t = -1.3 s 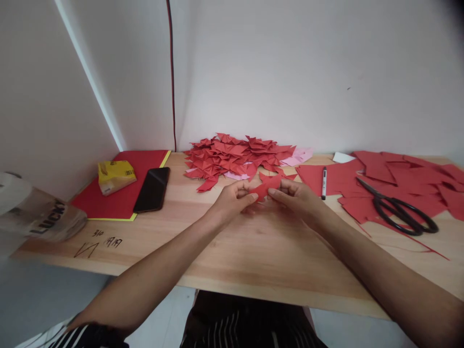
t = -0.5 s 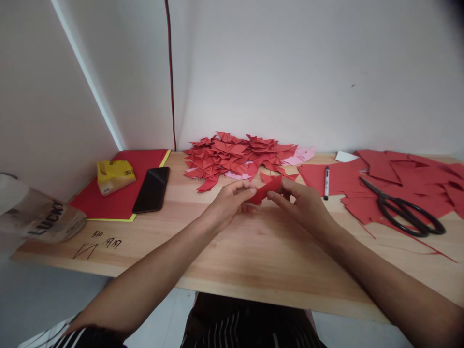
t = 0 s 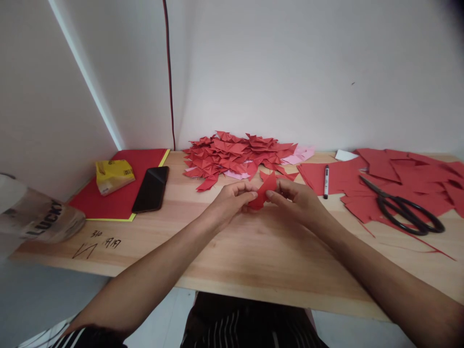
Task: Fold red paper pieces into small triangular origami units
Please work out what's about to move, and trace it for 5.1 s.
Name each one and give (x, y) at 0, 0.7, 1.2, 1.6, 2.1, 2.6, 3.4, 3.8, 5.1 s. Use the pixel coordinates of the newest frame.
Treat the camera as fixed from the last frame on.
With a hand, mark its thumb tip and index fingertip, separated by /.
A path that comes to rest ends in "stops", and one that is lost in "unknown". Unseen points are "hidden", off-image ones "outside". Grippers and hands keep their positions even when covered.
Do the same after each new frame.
folded red paper piece: (262, 192) (265, 191) (263, 198) (256, 195) stops
left hand: (260, 194)/(260, 194) (260, 205)/(261, 194) (251, 196)/(254, 190) (255, 192)/(252, 185) (250, 201)/(249, 183) (251, 212)/(257, 213) (255, 207)/(254, 211) stops
right hand: (267, 193)/(272, 200) (270, 188)/(270, 193) (272, 203)/(258, 194) (269, 202)/(252, 196) (264, 208)/(255, 212) (263, 208)/(257, 211) (263, 205)/(262, 209) (262, 203)/(263, 208) (263, 203)/(266, 210)

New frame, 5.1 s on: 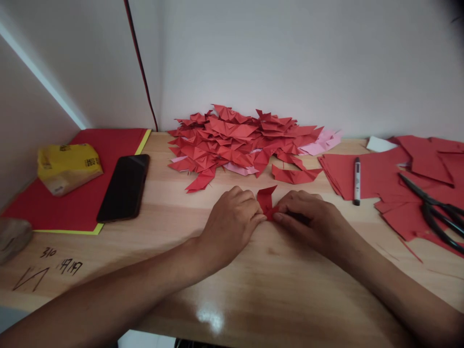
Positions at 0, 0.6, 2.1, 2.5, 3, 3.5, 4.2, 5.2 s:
left hand: (266, 214)/(258, 221) (270, 219)/(265, 225) (264, 231)/(268, 229) (267, 235)/(269, 230) (265, 239)/(266, 232) (266, 239)/(264, 233) (265, 238)/(268, 229) (267, 221)/(262, 221)

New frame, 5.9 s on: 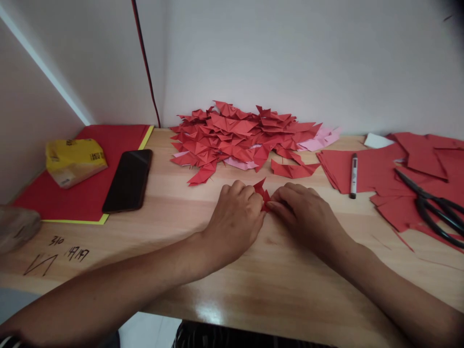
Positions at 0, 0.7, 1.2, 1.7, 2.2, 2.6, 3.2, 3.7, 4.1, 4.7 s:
left hand: (264, 210)/(257, 213) (264, 213)/(268, 212) (260, 218)/(264, 217) (264, 224)/(266, 219) (259, 212)/(266, 212) (259, 220)/(261, 219) (261, 224)/(263, 223) (258, 227)/(262, 223) (258, 223)/(264, 217) (260, 225)/(269, 216)
right hand: (269, 201)/(277, 209) (273, 200)/(281, 209) (274, 198)/(282, 209) (273, 199)/(280, 207) (274, 198)/(278, 208) (272, 199)/(279, 207) (274, 198)/(266, 195) (272, 202)/(260, 197) (271, 202)/(259, 196) (274, 190)/(261, 190)

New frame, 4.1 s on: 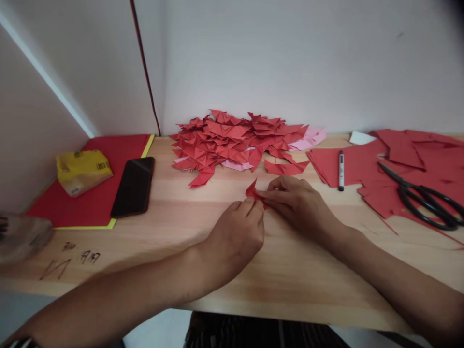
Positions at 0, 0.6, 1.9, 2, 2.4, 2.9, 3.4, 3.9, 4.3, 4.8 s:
left hand: (257, 219)/(262, 214) (258, 221)/(267, 213) (261, 219)/(268, 219) (260, 221)/(269, 220) (260, 223)/(270, 220) (259, 222)/(268, 220) (259, 223)/(266, 222) (257, 224)/(268, 219) stops
right hand: (267, 199)/(257, 195) (270, 189)/(258, 189) (266, 199)/(263, 204) (267, 199)/(259, 201) (267, 220)/(261, 206) (262, 214)/(258, 203) (262, 211)/(255, 197) (268, 220)/(260, 208) (266, 214)/(259, 204) (272, 220)/(261, 210)

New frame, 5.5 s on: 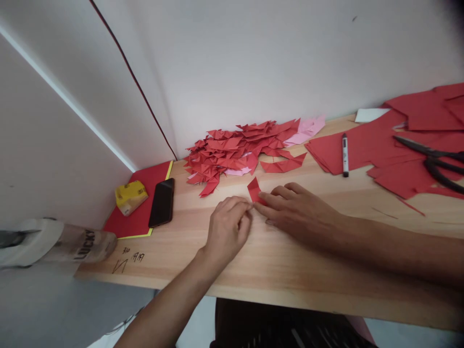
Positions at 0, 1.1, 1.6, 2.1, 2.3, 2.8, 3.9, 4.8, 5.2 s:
folded red paper piece: (255, 192) (255, 192) (263, 184) (267, 195) (271, 200) (272, 199) (272, 191) (280, 197) (275, 204)
left hand: (245, 214)/(257, 212) (246, 181)/(246, 184) (273, 195)/(267, 200) (278, 204)/(272, 216) (280, 212)/(275, 222) (278, 205)/(271, 215) (273, 197)/(266, 208) (274, 206)/(270, 214) (278, 207)/(273, 213)
right hand: (270, 215)/(258, 208) (268, 197)/(267, 200) (270, 192)/(280, 202) (270, 199)/(275, 210) (269, 200)/(276, 214) (268, 194)/(280, 208) (269, 189)/(280, 203) (264, 200)/(277, 206) (266, 196)/(279, 206)

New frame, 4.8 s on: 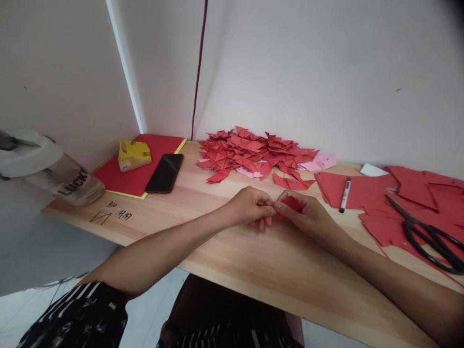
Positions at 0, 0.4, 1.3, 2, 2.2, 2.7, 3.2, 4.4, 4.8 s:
folded red paper piece: (287, 206) (280, 211) (281, 200) (281, 194) (281, 193) (281, 192) (279, 191) (281, 192) (274, 192)
left hand: (278, 212)/(273, 218) (283, 214)/(275, 218) (281, 207)/(274, 218) (278, 201)/(270, 209) (279, 199)/(267, 209) (279, 197)/(272, 210) (278, 203)/(272, 212) (280, 197)/(275, 207) (271, 193)/(268, 201)
right hand: (273, 203)/(280, 213) (276, 201)/(283, 214) (280, 198)/(288, 213) (280, 201)/(281, 213) (274, 206)/(279, 214) (280, 203)/(280, 215) (281, 201)/(280, 215) (280, 197)/(286, 206) (281, 199)/(280, 190)

